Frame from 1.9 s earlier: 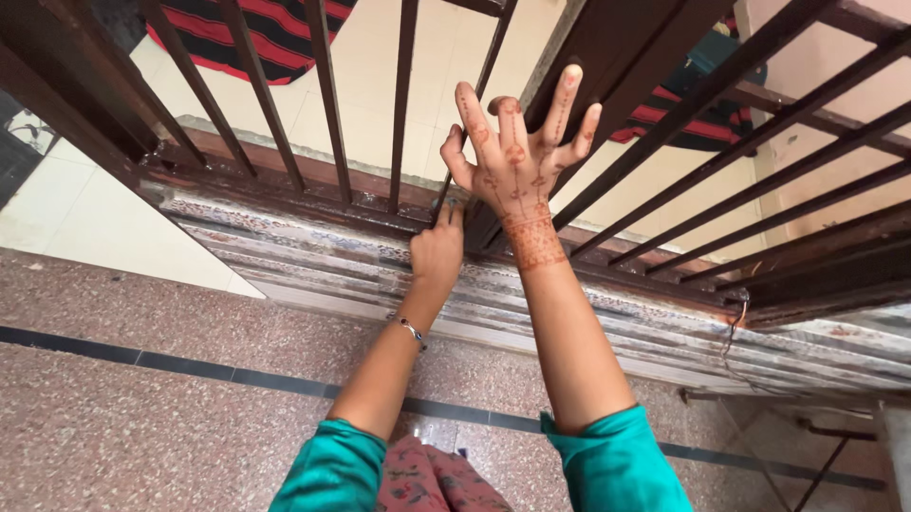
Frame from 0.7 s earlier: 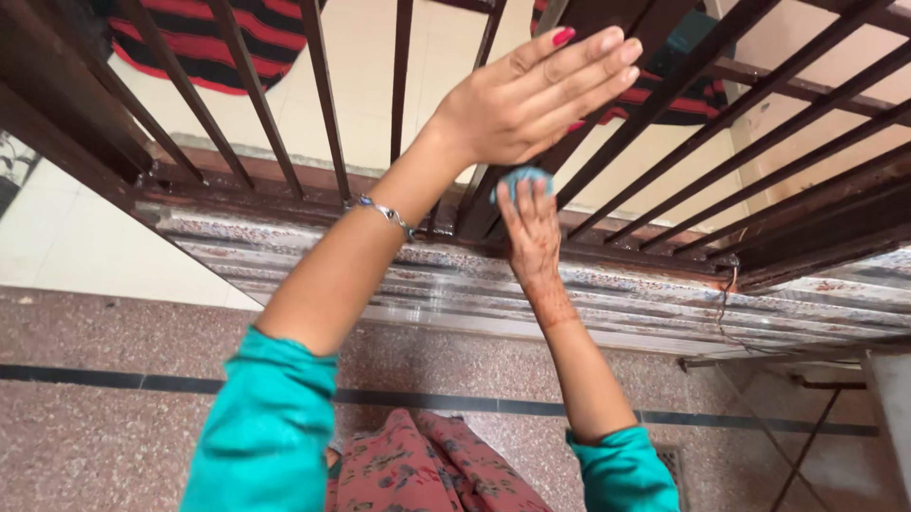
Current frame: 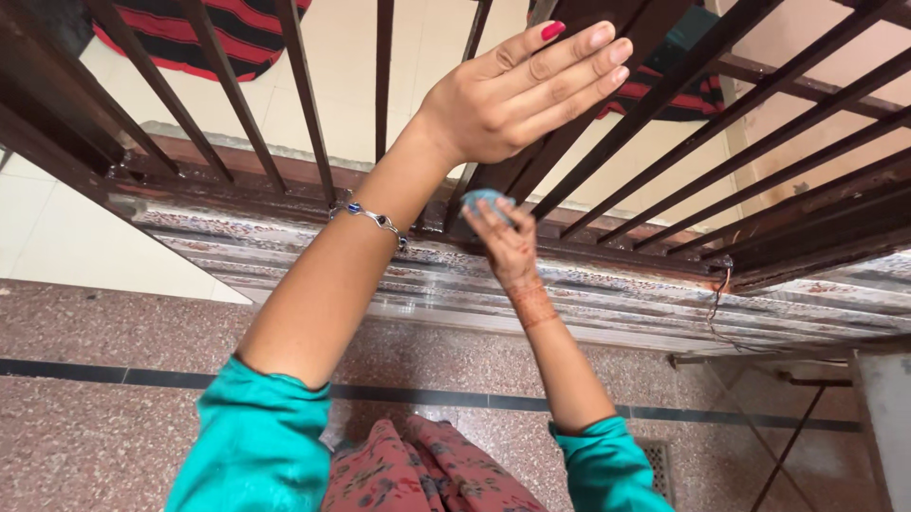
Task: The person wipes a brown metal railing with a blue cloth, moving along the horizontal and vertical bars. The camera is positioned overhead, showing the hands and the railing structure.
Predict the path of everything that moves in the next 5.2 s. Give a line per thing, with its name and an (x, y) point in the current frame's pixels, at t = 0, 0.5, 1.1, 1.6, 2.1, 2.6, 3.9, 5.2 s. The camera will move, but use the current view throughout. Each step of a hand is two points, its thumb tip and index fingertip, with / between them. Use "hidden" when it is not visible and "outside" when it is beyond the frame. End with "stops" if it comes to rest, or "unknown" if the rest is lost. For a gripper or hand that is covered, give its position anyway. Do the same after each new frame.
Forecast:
blue cloth: (485, 205) (531, 159) (505, 175) (565, 142) (514, 227) (662, 93) (629, 84) (696, 65)
left hand: (558, 87)/(610, 60) (554, 97)/(605, 62) (552, 98)/(614, 63) (564, 119)/(608, 65) (569, 106)/(609, 83) (578, 128)/(584, 101) (558, 117)/(561, 89) (587, 129)/(586, 87)
right hand: (480, 221)/(464, 209) (537, 197)/(518, 172) (509, 203)/(495, 188) (528, 157)/(520, 148) (530, 248)/(505, 229) (639, 69)/(663, 51) (612, 68)/(631, 59) (682, 52)/(722, 43)

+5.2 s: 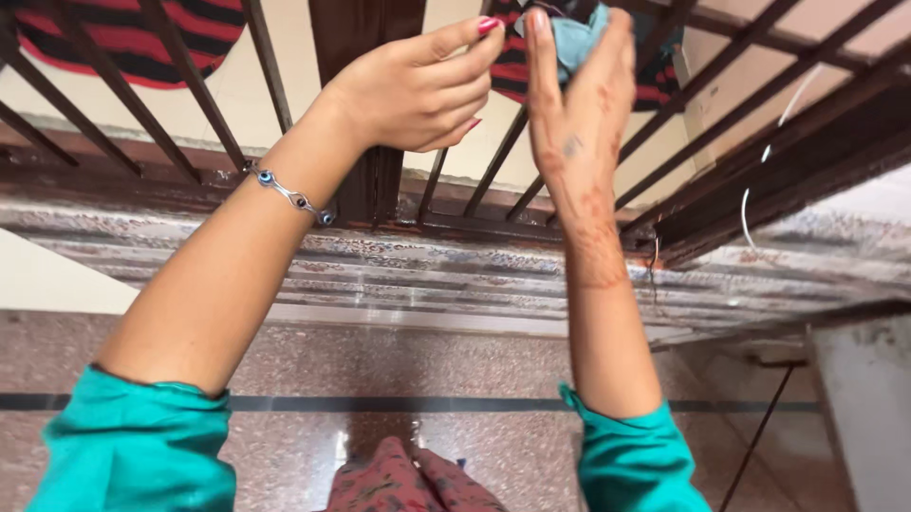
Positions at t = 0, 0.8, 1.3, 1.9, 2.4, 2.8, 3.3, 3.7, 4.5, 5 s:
blue cloth: (572, 41) (475, 205) (651, 106) (533, 195) (740, 105) (671, 129) (566, 213) (763, 151) (609, 216) (860, 111)
right hand: (552, 26)/(597, 18) (464, 202)/(481, 191) (610, 110)/(641, 89) (520, 183)/(530, 185) (715, 99)/(758, 83) (652, 112)/(647, 120) (554, 208)/(567, 203) (730, 153)/(792, 143) (596, 212)/(625, 210) (843, 97)/(899, 97)

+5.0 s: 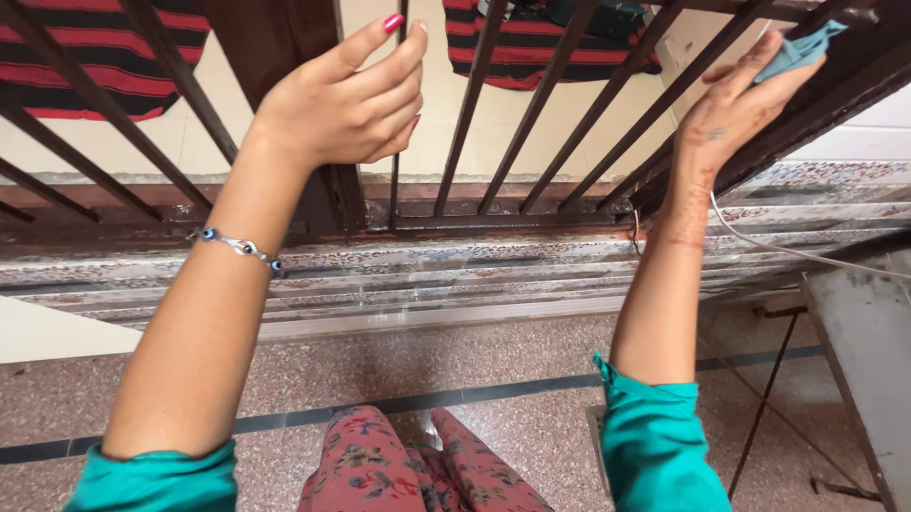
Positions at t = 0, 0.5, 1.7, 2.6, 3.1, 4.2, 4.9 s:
blue cloth: (797, 53) (676, 137) (727, 124) (620, 198) (599, 179) (555, 215) (526, 207)
left hand: (418, 105)/(392, 74) (413, 101)/(392, 69) (416, 93)/(395, 67) (418, 89)/(399, 72) (408, 87)/(388, 69) (384, 85)/(358, 79) (370, 89)/(355, 86)
right hand: (777, 41)/(833, 33) (659, 122)/(675, 117) (718, 118)/(750, 119) (611, 217)/(627, 207) (605, 200)/(608, 186) (558, 226)/(569, 193) (523, 214)/(525, 194)

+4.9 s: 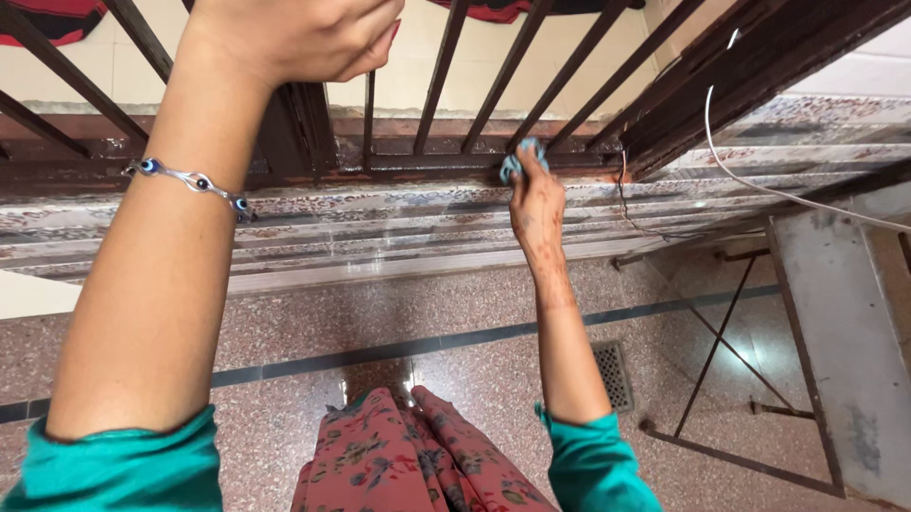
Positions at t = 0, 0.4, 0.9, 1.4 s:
blue cloth: (521, 161) (472, 163) (453, 164) (430, 168)
left hand: (366, 15)/(348, 10) (382, 30)/outside (368, 13)/(352, 9) (386, 20)/outside
right hand: (518, 168)/(520, 147) (479, 146)/(483, 122) (465, 174)/(458, 149) (427, 176)/(424, 151)

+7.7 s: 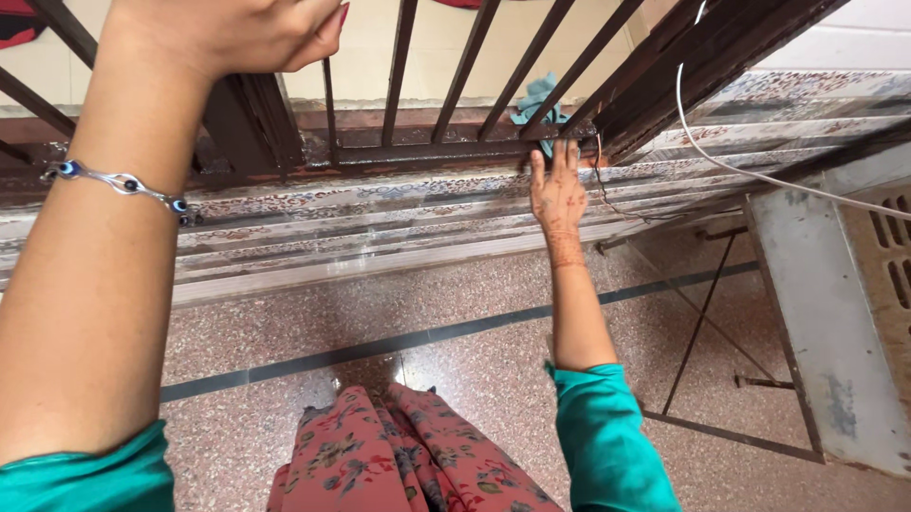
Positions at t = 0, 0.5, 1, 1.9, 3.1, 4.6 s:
blue cloth: (539, 110) (428, 126) (356, 163) (332, 149) outside (258, 145)
right hand: (535, 155)/(560, 139) (410, 173)/(435, 147) (365, 189)/(354, 165) (330, 174)/(321, 163) (327, 34)/outside (269, 194)/(252, 145)

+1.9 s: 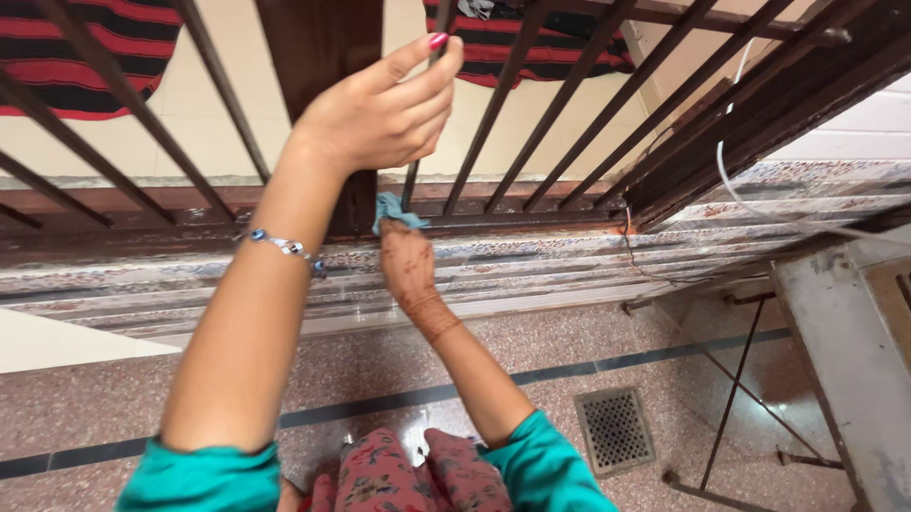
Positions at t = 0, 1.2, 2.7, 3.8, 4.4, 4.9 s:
blue cloth: (394, 213) (411, 104) (333, 211) (365, 82) (270, 115) (306, 234)
left hand: (442, 113)/(433, 73) (318, 57)/(351, 16) (305, 40)/outside (201, 68)/(238, 25) (142, 84)/(168, 30) (163, 98)/(188, 52)
right hand: (391, 236)/(384, 226) (413, 133)/(385, 97) (339, 254)/(328, 211) (372, 120)/(389, 94) (286, 136)/(277, 116) (318, 253)/(306, 230)

